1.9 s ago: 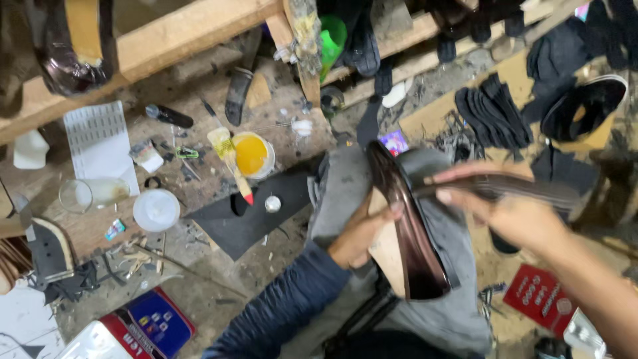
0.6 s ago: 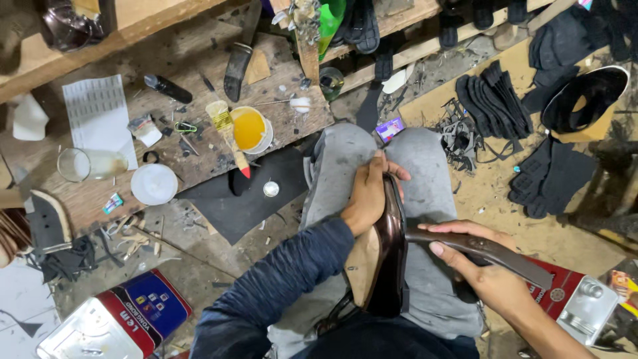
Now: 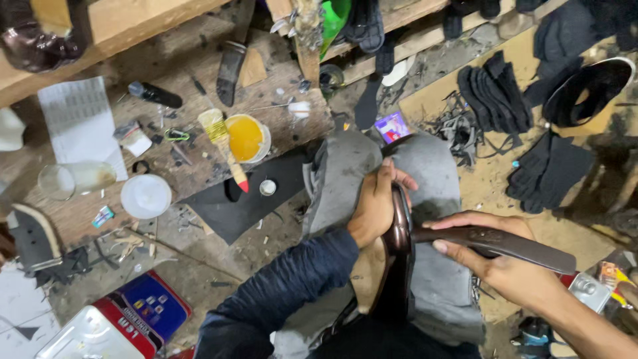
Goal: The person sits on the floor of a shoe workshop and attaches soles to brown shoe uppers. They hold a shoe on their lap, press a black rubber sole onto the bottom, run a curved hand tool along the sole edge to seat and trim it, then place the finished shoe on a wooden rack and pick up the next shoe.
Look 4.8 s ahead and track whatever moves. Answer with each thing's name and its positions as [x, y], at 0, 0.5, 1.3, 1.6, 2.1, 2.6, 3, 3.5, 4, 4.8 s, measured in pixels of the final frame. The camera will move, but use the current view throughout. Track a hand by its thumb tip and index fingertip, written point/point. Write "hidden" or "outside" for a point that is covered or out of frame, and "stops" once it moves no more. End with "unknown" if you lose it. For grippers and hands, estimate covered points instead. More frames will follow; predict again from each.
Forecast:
glossy brown shoe on a last with black sole: [389, 259] [390, 253] [394, 249] [396, 263] [466, 276] [471, 268] [472, 305] [459, 308] [458, 325] [398, 266]
curved metal hammer tool with black handle: [495, 246] [485, 232] [471, 181] [451, 150] [608, 315] outside outside outside outside outside
left hand: [385, 160]/[412, 188] [383, 161]/[410, 189] [386, 165]/[412, 190] [392, 174]/[410, 194] [490, 207]/[522, 206] [505, 199]/[531, 208] [504, 247]/[512, 271] [493, 258]/[499, 279] [499, 277]/[502, 291] [401, 274]/[396, 239]
right hand: [448, 247]/[443, 228] [443, 237]/[437, 217] [433, 198]/[429, 186] [414, 192]/[400, 180] [548, 270]/[540, 235] [524, 316]/[537, 289] [513, 325]/[515, 298] [512, 336]/[510, 300] [500, 338]/[498, 296] [475, 335]/[467, 308]

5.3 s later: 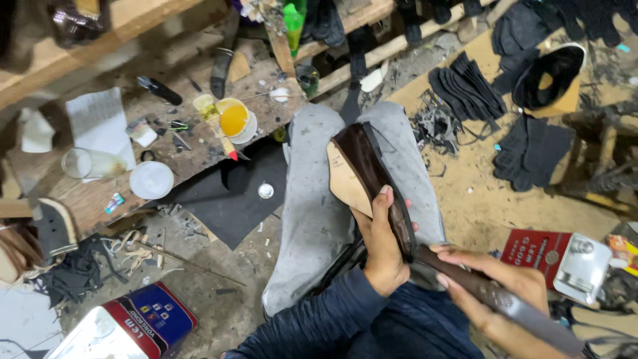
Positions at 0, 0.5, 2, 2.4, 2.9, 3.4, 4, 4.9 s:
glossy brown shoe on a last with black sole: [371, 187] [371, 186] [375, 189] [371, 189] [358, 192] [376, 177] [379, 178] [373, 192]
curved metal hammer tool with black handle: [495, 297] [486, 266] [438, 157] [438, 137] [457, 248] stops
left hand: [386, 191]/[373, 184] [389, 203]/[371, 187] [390, 212]/[380, 192] [382, 208]/[379, 189] [338, 235]/[337, 191] [289, 156]/[290, 120] [321, 138]/[319, 107] [282, 156]/[318, 121]
right hand: [446, 281]/[446, 255] [451, 266]/[449, 251] [413, 174]/[415, 167] [407, 156]/[407, 146] [457, 182]/[439, 156] [423, 217]/[415, 173] [423, 220]/[391, 175] [404, 224]/[404, 223]

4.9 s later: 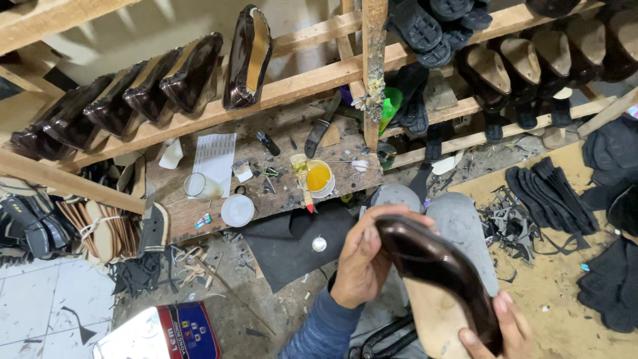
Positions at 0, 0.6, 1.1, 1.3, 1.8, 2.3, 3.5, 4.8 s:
glossy brown shoe on a last with black sole: [441, 284] [433, 293] [433, 297] [430, 280] [472, 262] [444, 299] [426, 267] [431, 262]
curved metal hammer tool with black handle: outside outside outside outside outside outside [509, 305] [512, 334]
left hand: [371, 232]/[405, 208] [352, 226]/[380, 219] [363, 234]/[392, 225] [364, 229]/[387, 201] [382, 220]/[378, 197] [423, 286]/[447, 266] [424, 266]/[430, 255] [426, 266]/[429, 259]
right hand: [465, 326]/[466, 326] [454, 322]/[440, 335] [447, 339]/[447, 338] [444, 348]/[473, 319] [545, 299]/[498, 266] [543, 262]/[490, 265] [491, 301]/[480, 293] [492, 321]/[486, 313]

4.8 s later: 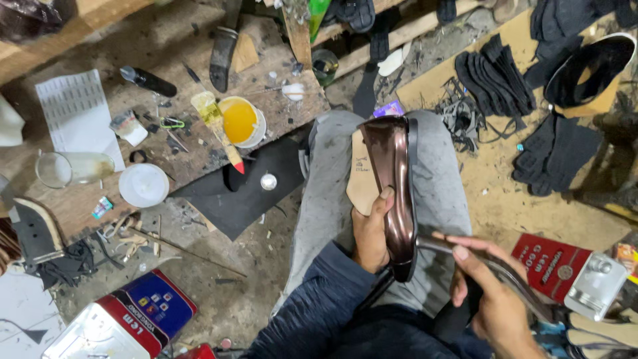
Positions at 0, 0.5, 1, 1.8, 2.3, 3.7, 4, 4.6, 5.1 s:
glossy brown shoe on a last with black sole: [389, 189] [393, 193] [390, 201] [385, 243] [384, 225] [412, 115] [413, 110] [401, 162] [408, 180]
curved metal hammer tool with black handle: [482, 269] [481, 208] [473, 189] [470, 235] [483, 220] [440, 301] stops
left hand: [384, 197]/[386, 186] [393, 195]/[393, 181] [390, 203]/[394, 188] [393, 189]/[396, 174] [393, 185]/[394, 172] [409, 122]/[418, 69] [401, 131]/[397, 73] [343, 153]/[350, 88] [428, 227]/[404, 135]
right hand: [458, 249]/[449, 238] [456, 192]/[448, 184] [467, 171]/[440, 170] [456, 225]/[440, 211] [455, 211]/[440, 204] [505, 35]/[465, 48] [503, 34]/[475, 49] [451, 190]/[490, 80] [431, 232]/[410, 145]

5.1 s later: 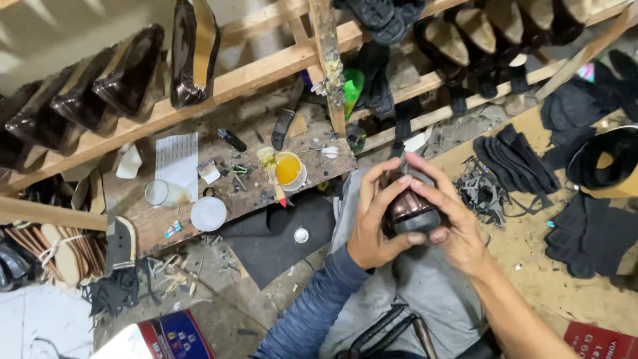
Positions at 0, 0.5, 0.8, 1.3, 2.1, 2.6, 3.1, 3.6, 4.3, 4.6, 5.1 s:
glossy brown shoe on a last with black sole: [409, 204] [412, 202] [411, 203] [428, 210] [402, 277] [404, 285] [404, 289] [403, 268] [405, 273] [402, 271] [401, 265]
curved metal hammer tool with black handle: [454, 351] [454, 351] [454, 351] [454, 351] [454, 351] outside [494, 282] [496, 285] [500, 274] [498, 244] [487, 266]
left hand: [426, 242]/[407, 175] [427, 227]/[418, 190] [424, 222]/[420, 194] [436, 250]/[432, 193] [405, 225]/[423, 207] [402, 230]/[412, 221] [412, 238]/[418, 232] [416, 236]/[418, 231] [417, 236]/[421, 232] [413, 238]/[418, 233] [393, 220]/[404, 225]
right hand: [426, 240]/[409, 180] [434, 226]/[403, 181] [435, 224]/[412, 192] [442, 262]/[435, 182] [425, 272]/[420, 237] outside [480, 276]/[464, 261] [469, 289]/[465, 273] [470, 271]/[468, 264] [459, 255]/[455, 246] [471, 262]/[451, 245]

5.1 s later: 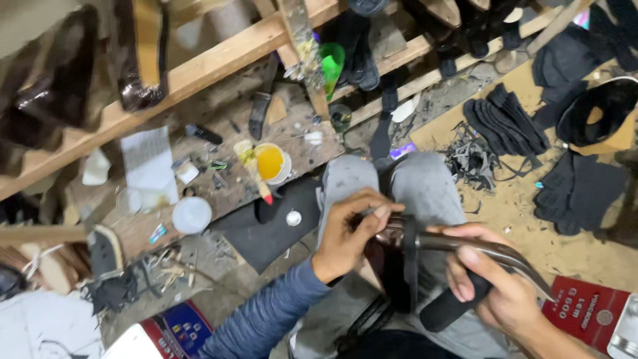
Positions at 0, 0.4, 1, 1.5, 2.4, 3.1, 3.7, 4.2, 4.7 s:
glossy brown shoe on a last with black sole: [393, 259] [396, 252] [401, 222] [396, 215] [387, 250] [396, 240] [404, 243] [402, 245] [407, 248]
curved metal hammer tool with black handle: [480, 255] [491, 283] [484, 277] [512, 272] [486, 282] [486, 304] [493, 273] [478, 261] [468, 214]
left hand: [382, 214]/[393, 215] [398, 233]/[404, 224] [410, 237]/[401, 233] [408, 248]/[395, 242] [363, 269]/[359, 239] [401, 271]/[392, 249] [413, 280]/[403, 261] [412, 279]/[399, 256] [419, 280]/[406, 262]
right hand: [464, 252]/[443, 233] [480, 267]/[456, 246] [487, 293]/[468, 266] [480, 293]/[464, 265] [467, 292]/[447, 271] [475, 295]/[457, 288] [460, 279]/[456, 270] [459, 264]/[450, 256] [451, 221]/[447, 216]

